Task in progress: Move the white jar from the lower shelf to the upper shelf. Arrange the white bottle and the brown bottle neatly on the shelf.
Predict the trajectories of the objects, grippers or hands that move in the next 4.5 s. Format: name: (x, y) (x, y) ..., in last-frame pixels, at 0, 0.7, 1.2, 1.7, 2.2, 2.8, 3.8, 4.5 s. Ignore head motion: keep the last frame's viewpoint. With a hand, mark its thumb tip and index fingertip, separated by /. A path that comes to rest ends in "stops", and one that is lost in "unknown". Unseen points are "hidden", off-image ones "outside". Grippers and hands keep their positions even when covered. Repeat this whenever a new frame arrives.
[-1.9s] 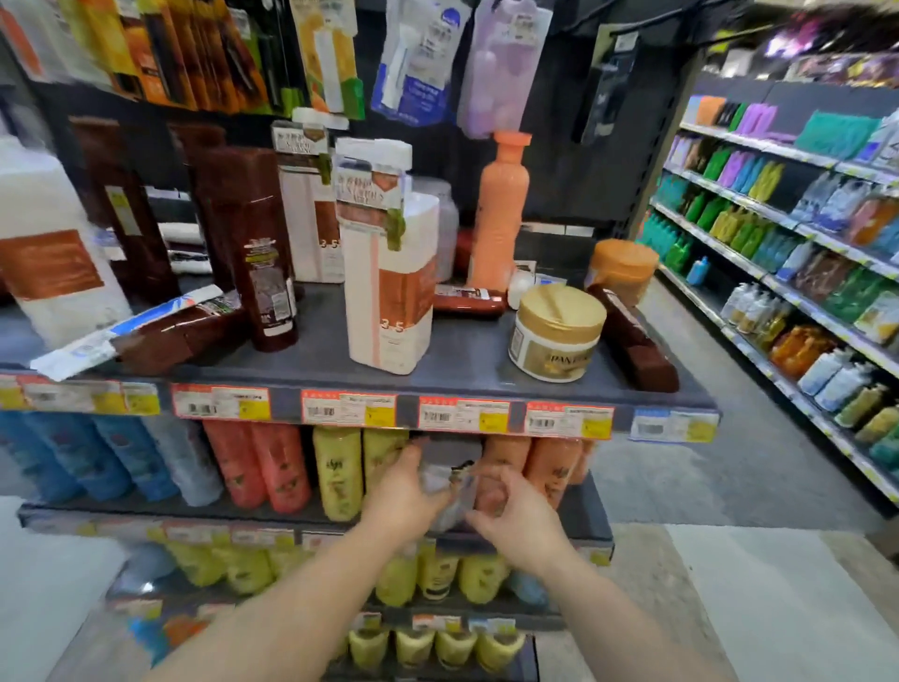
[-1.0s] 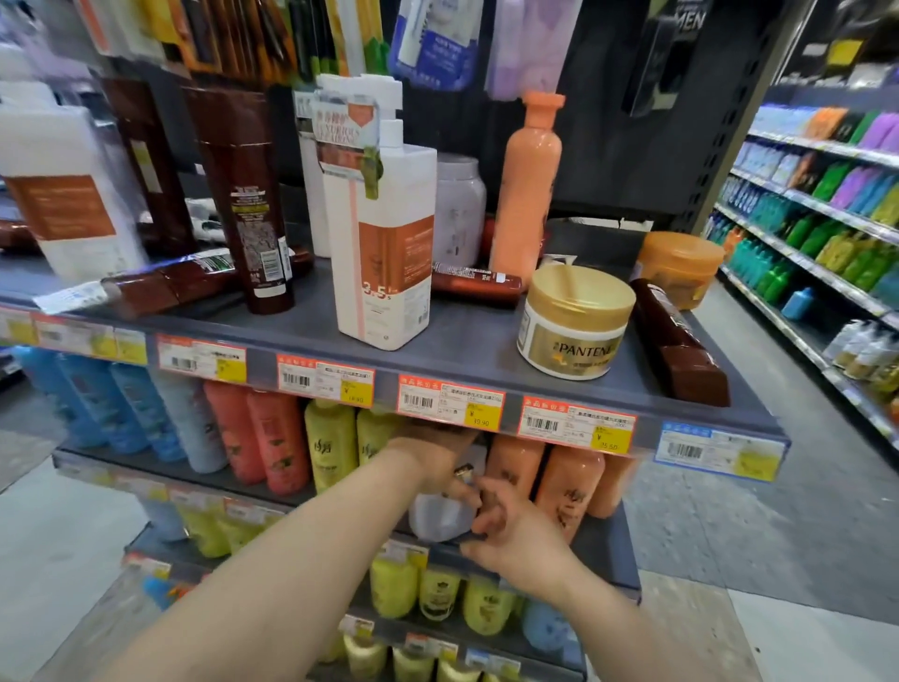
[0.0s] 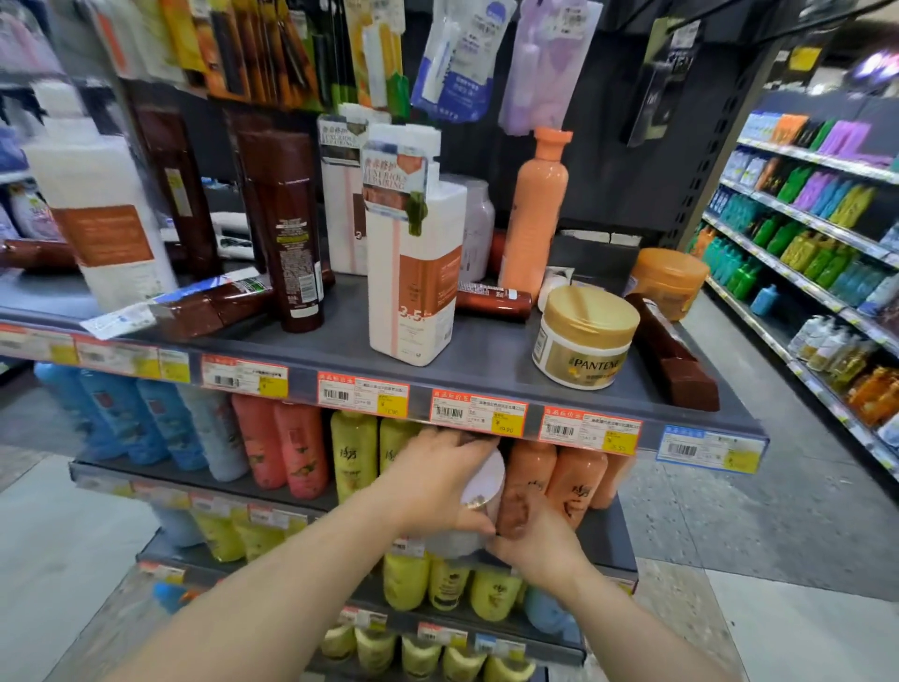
white jar: (471, 503) (454, 439) (504, 330) (528, 314) (513, 309) (529, 315) stops
white pump bottle: (414, 260) (414, 260) (414, 260) (414, 260) (414, 260) (402, 260) (398, 263) (348, 236)
brown bottle with yellow sticker: (288, 232) (288, 232) (288, 232) (288, 232) (288, 232) (288, 232) (258, 225) (234, 212)
left hand: (498, 526)/(500, 431) (491, 440)/(523, 312) (524, 274)/(549, 249) (545, 294)/(573, 254) (441, 219)/(361, 120) (417, 250)/(368, 180) (295, 251)/(260, 220) (272, 247)/(240, 213)
right hand: (478, 541)/(497, 505) (462, 496)/(492, 384) (487, 332)/(554, 300) (483, 312)/(556, 300) (499, 288)/(581, 233) (411, 299)/(451, 241) (355, 307)/(428, 266) (298, 279)/(368, 253)

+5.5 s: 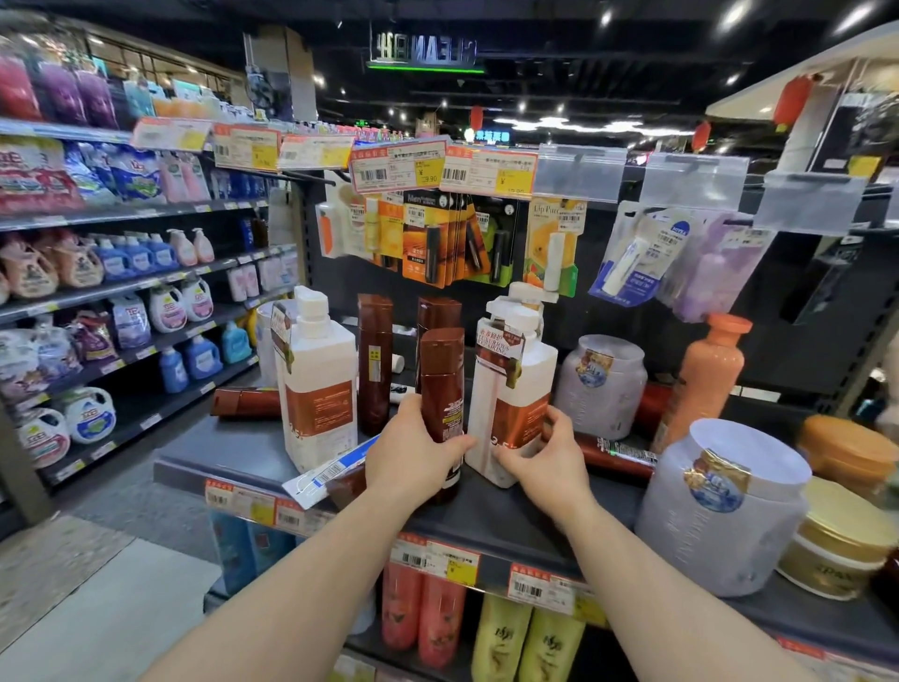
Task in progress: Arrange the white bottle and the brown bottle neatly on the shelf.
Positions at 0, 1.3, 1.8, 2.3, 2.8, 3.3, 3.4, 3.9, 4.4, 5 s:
white pump bottle: (317, 389) (317, 389) (317, 389) (319, 382) (287, 331) (241, 336) (231, 339) (216, 366) (359, 425) (502, 438)
brown bottle with yellow sticker: (442, 405) (452, 405) (434, 404) (443, 406) (419, 406) (353, 402) (342, 401) (330, 400) stops
brown bottle with green sticker: (348, 485) (391, 469) (369, 476) (359, 444) stops
left hand: (476, 434)/(435, 398) (381, 493)/(373, 457) (359, 510)/(347, 463) (349, 409)/(297, 355) (314, 347)/(278, 303) (265, 358)/(235, 313) (255, 359)/(226, 314) (239, 387)/(201, 333) (391, 456)/(337, 387) (514, 469)/(489, 397)
right hand: (492, 446)/(543, 403) (418, 476)/(455, 414) (411, 463)/(436, 421) (412, 469)/(438, 426) (363, 485)/(423, 423) (331, 471)/(353, 433) (324, 471)/(339, 434) (320, 461)/(337, 420) (394, 483)/(394, 446) (498, 486)/(516, 448)

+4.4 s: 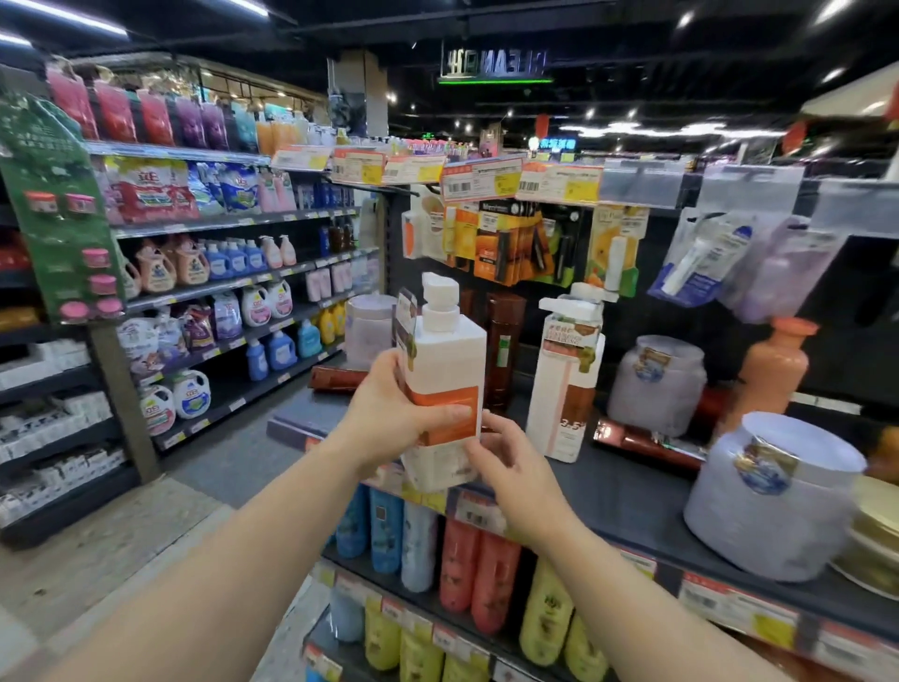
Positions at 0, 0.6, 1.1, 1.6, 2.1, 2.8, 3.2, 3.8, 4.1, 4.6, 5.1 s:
white pump bottle: (442, 391) (563, 415) (550, 407) (555, 407) (561, 401) (558, 403) stops
brown bottle with green sticker: (649, 447) (649, 447) (649, 447) (649, 447) (649, 447) (649, 447) (649, 447) (649, 447) (649, 447) (674, 454) (682, 451)
left hand: (470, 415)/(425, 361) (573, 442)/(552, 380) (574, 443)/(542, 388) (569, 465)/(575, 415) (575, 450)/(575, 402) (572, 455)/(567, 409) (571, 455)/(568, 410) (570, 453)/(547, 437) (671, 447)/(661, 409) (672, 464)/(672, 447) (683, 459)/(662, 444)
right hand: (469, 440)/(470, 412) (557, 458)/(574, 427) (537, 460)/(569, 408) (540, 477)/(561, 412) (547, 464)/(561, 407) (545, 471)/(560, 411) (543, 472)/(562, 409) (625, 489)/(620, 443) (705, 489)/(700, 482) outside (876, 440)/(865, 438)

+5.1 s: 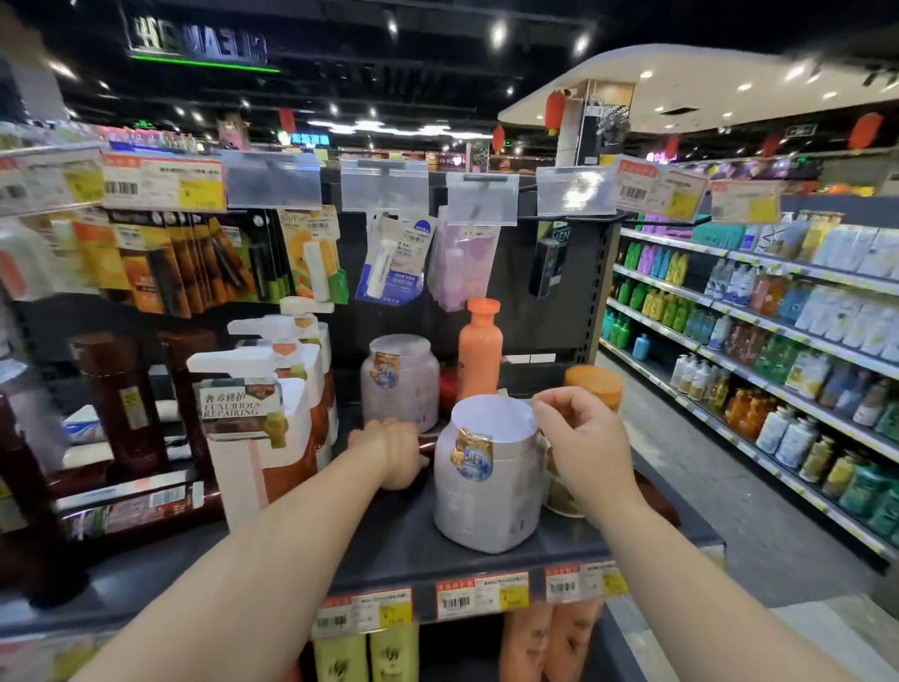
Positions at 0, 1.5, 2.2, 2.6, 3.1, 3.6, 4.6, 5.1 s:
brown bottle with yellow sticker: (21, 513) (21, 513) outside outside outside outside outside outside
brown bottle with green sticker: (119, 516) (119, 516) (119, 516) (119, 516) (119, 516) (119, 516) (26, 522) outside
brown bottle with green sticker: (426, 446) outside outside outside outside outside stops
left hand: (426, 455)/(410, 444) outside outside outside outside outside outside/(10, 490) outside
right hand: (539, 400)/(531, 401) outside outside/(39, 520) outside/(22, 527) outside/(31, 521) (42, 562)/(96, 501) (98, 556)/(151, 506) (14, 562)/(55, 510)

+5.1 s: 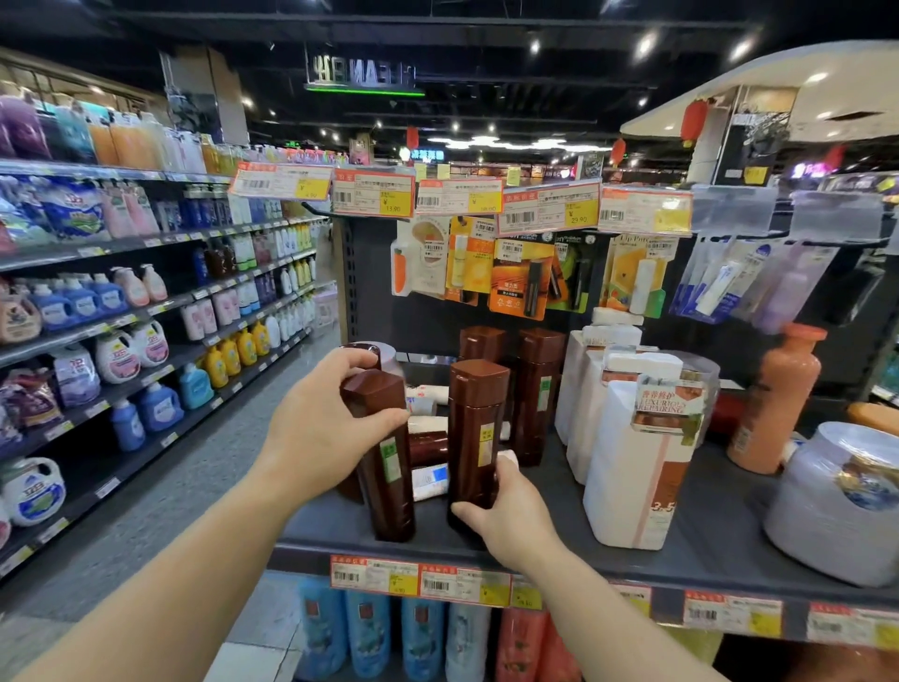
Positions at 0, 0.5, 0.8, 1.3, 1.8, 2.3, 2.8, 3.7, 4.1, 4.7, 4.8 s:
brown bottle with yellow sticker: (476, 442) (426, 416) (432, 428) stops
brown bottle with green sticker: (362, 360) (362, 360) (362, 360) (362, 360) (362, 360) (362, 360) (275, 414) (424, 506) (554, 452) (570, 410) (570, 411)
blue and white tube: (430, 481) (430, 481) (464, 466) (464, 477) (460, 467) stops
left hand: (407, 411)/(382, 359) (409, 454)/(388, 421) (409, 474)/(389, 432) (407, 472)/(390, 431) (414, 491)/(390, 430) (341, 483)/(311, 419) (352, 461)/(342, 436) (434, 519)/(434, 476) (531, 498)/(513, 463) (556, 471)/(534, 438) (557, 480)/(531, 446)
right hand: (453, 501)/(470, 466) (407, 488)/(422, 464) (471, 478)/(472, 432) (490, 480)/(481, 441) (443, 478)/(453, 418) (417, 474)/(458, 427) (439, 489)/(451, 433) (420, 575)/(438, 492) (515, 514)/(533, 454) (540, 521)/(562, 462) (540, 522)/(563, 462)

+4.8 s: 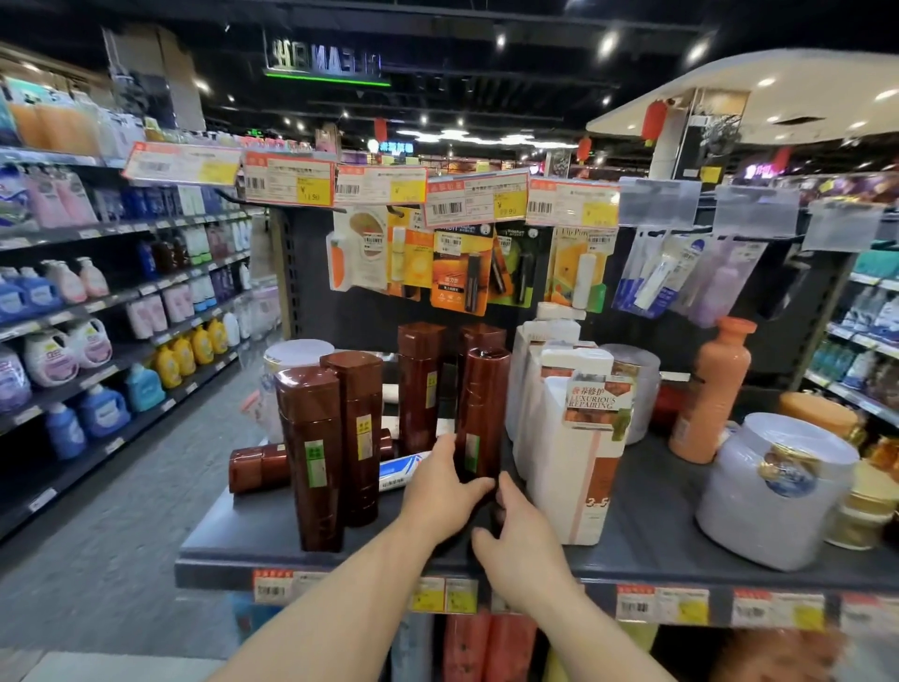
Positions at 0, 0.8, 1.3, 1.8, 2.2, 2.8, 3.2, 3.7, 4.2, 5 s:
brown bottle with green sticker: (482, 415) (477, 462) (478, 473) (455, 456) (467, 443) (484, 416) stops
left hand: (497, 480)/(473, 445) (499, 463)/(497, 488) (491, 517)/(472, 453) (487, 501)/(459, 459) (464, 520)/(465, 488) (482, 477)/(473, 451) (478, 479)/(469, 450) (479, 471)/(466, 445) (455, 467)/(453, 431) (329, 512)/(325, 472)
right hand: (478, 525)/(504, 462) (485, 504)/(505, 460) (485, 455)/(507, 402) (471, 514)/(483, 458) (485, 515)/(476, 471) (493, 520)/(491, 464) (488, 521)/(495, 467) (487, 523)/(498, 471) (464, 511)/(449, 473) (314, 526)/(340, 480)

